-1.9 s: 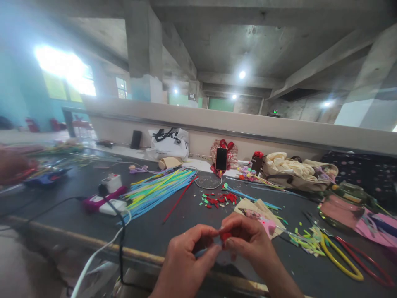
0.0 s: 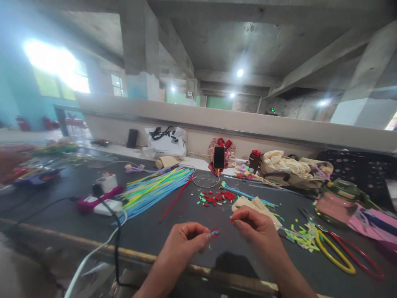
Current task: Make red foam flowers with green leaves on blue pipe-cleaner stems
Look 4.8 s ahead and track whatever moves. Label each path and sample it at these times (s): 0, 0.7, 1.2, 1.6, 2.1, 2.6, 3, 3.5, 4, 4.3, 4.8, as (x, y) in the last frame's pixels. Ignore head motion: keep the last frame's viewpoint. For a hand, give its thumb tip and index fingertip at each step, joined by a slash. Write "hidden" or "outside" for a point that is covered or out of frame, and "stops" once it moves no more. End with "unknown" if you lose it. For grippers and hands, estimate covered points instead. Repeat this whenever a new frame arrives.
blue pipe-cleaner stem with red flower head: (213, 233) (206, 212) (206, 217) (207, 216) (208, 217) (208, 216) (230, 209) (236, 219) (237, 219) (223, 197) (213, 195)
pink hot glue gun: (261, 222) (261, 222) (260, 228) (259, 226) (258, 224) (255, 212) (247, 210) (243, 212) (252, 195) (274, 187) (246, 202)
beige cloth pad: (256, 210) (256, 210) (256, 210) (256, 210) (256, 210) (242, 208) (238, 213) (235, 212) (230, 216) stops
small red foam petal: (232, 221) (230, 230) (229, 236) stops
left hand: (211, 235)/(211, 241) (207, 214)/(206, 219) (207, 217)/(205, 221) (208, 217)/(206, 221) (208, 217)/(206, 222) (208, 218)/(206, 222) (232, 213)/(230, 217) (236, 221)/(235, 226) (236, 220)/(233, 225) (224, 199)/(222, 202) (213, 193)/(212, 195)
right hand: (234, 222)/(232, 223) (234, 238)/(228, 241) (260, 214)/(257, 217) (277, 225)/(275, 223) (258, 229)/(266, 241) (262, 221)/(263, 231) (252, 217)/(255, 227) (249, 219)/(251, 227) (260, 201)/(260, 209) (271, 200)/(267, 200) (245, 212)/(243, 217)

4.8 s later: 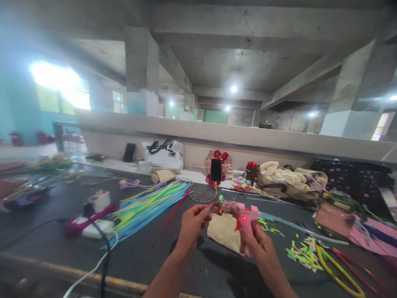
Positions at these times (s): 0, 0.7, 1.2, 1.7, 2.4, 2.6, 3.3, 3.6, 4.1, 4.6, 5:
blue pipe-cleaner stem with red flower head: (211, 210) (214, 212) (214, 212) (215, 213) (216, 213) (216, 215) (218, 218) (219, 217) (218, 217) (217, 216) (206, 213)
pink hot glue gun: (244, 217) (247, 222) (258, 216) (261, 217) (255, 227) (253, 229) (250, 229) (249, 229) (251, 228) (257, 225) (246, 228)
left hand: (211, 209)/(210, 210) (211, 214)/(213, 215) (212, 214)/(214, 215) (213, 215)/(213, 216) (211, 216)/(214, 216) (212, 217)/(214, 217) (214, 219)/(218, 219) (215, 220)/(218, 220) (214, 220)/(218, 220) (214, 218)/(217, 219) (204, 212)/(204, 214)
right hand: (243, 229)/(242, 234) (246, 238)/(246, 241) (250, 225)/(246, 238) (255, 219)/(249, 223) (250, 235)/(245, 246) (248, 238)/(244, 249) (244, 239)/(248, 260) (244, 239)/(250, 262) (245, 238)/(251, 262) (250, 230)/(249, 243) (243, 229)/(247, 242)

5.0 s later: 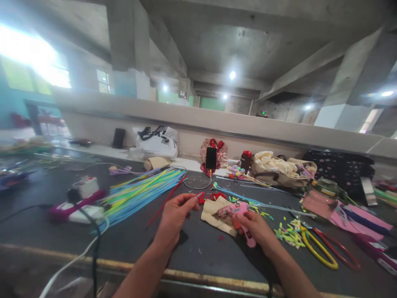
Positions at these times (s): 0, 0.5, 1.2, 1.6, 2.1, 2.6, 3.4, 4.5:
blue pipe-cleaner stem with red flower head: (200, 199) (198, 208) (209, 225) (213, 229) (213, 231) (214, 231) (212, 231) (210, 231)
small red foam petal: (221, 238) (223, 230) (227, 217) (217, 227) (215, 231) (215, 231) hidden (213, 229)
left hand: (198, 199)/(197, 200) (197, 210)/(196, 212) (206, 228)/(207, 232) (209, 233)/(212, 237) (210, 235)/(214, 238) (211, 233)/(214, 237) (210, 233)/(213, 235) (209, 230)/(208, 238)
right hand: (236, 214)/(239, 226) (226, 234)/(222, 237) (231, 219)/(228, 222) (223, 227)/(219, 232) (220, 230)/(216, 234) (220, 229)/(218, 233) (216, 228)/(216, 234) (224, 225)/(216, 224)

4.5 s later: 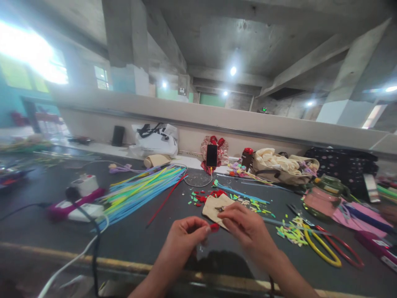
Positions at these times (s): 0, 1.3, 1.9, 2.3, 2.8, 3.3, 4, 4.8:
blue pipe-cleaner stem with red flower head: (212, 228) (214, 234) (214, 234) (216, 237) (214, 237) (215, 238) (203, 240) (209, 249)
small red foam petal: (215, 227) (215, 232) (216, 232) (218, 235) (215, 236) (217, 236) (205, 238) (211, 245)
left hand: (210, 228)/(209, 236) (214, 233)/(210, 240) (216, 235)/(211, 242) (217, 238)/(211, 244) (218, 240)/(212, 246) (214, 234)/(209, 244) (204, 236)/(199, 246) (211, 245)/(214, 253)
right hand: (226, 223)/(218, 222) (217, 237)/(216, 234) (216, 237)/(214, 237) (217, 242)/(212, 232) (219, 243)/(215, 242) (221, 243)/(214, 234) (219, 235)/(220, 238) (206, 257)/(205, 250)

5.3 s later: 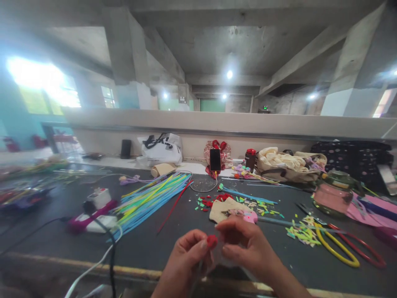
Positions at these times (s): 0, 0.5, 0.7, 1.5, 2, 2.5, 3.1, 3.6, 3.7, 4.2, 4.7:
blue pipe-cleaner stem with red flower head: (210, 243) (218, 247) (219, 247) (216, 234) (216, 233) (205, 238) (202, 242) (201, 240) (204, 237) (205, 229) (216, 244)
small red foam petal: (212, 241) (221, 245) (223, 242) (219, 230) (218, 229) (207, 236) (202, 239) (202, 237) (204, 235) (206, 224) (218, 238)
left hand: (210, 240)/(207, 250) (219, 251)/(212, 255) (216, 243)/(212, 253) (211, 247)/(212, 253) (208, 251)/(211, 248) (203, 246)/(208, 241) (204, 247)/(205, 247) (203, 260)/(196, 229) (206, 258)/(201, 236) (204, 245)/(202, 253) (211, 263)/(207, 272)
right hand: (220, 255)/(214, 234) (216, 259)/(215, 249) (217, 254)/(219, 248) (215, 251)/(214, 239) (210, 243)/(211, 244) (206, 250)/(203, 255) (204, 253)/(200, 257) (206, 251)/(201, 252) (207, 250)/(203, 251) (205, 244)/(203, 241) (227, 260)/(209, 229)

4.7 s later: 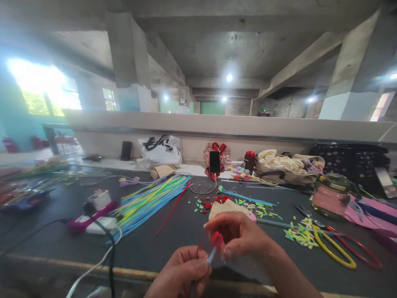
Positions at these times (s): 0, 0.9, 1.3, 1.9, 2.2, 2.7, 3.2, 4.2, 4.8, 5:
blue pipe-cleaner stem with red flower head: (215, 245) (219, 251) (219, 252) (219, 250) (213, 244) (214, 248) (216, 255) (216, 256) (218, 252) (213, 243)
small red foam petal: (217, 239) (223, 243) (224, 244) (223, 245) (215, 239) (217, 243) (219, 252) hidden (221, 249) (216, 240)
left hand: (210, 263)/(205, 273) (215, 264)/(210, 277) (214, 264)/(210, 276) (219, 261)/(211, 267) (212, 252)/(205, 266) (210, 255)/(211, 272) (210, 265)/(212, 277) (214, 263)/(215, 279) (216, 257)/(215, 277) (211, 251)/(209, 268)
right hand: (226, 260)/(209, 230) (220, 259)/(217, 248) (219, 262)/(218, 253) (218, 261)/(214, 255) (220, 277)/(205, 224) (213, 262)/(209, 246) (217, 272)/(214, 257) (217, 267)/(215, 260) (222, 276)/(209, 245) (221, 267)/(211, 233)

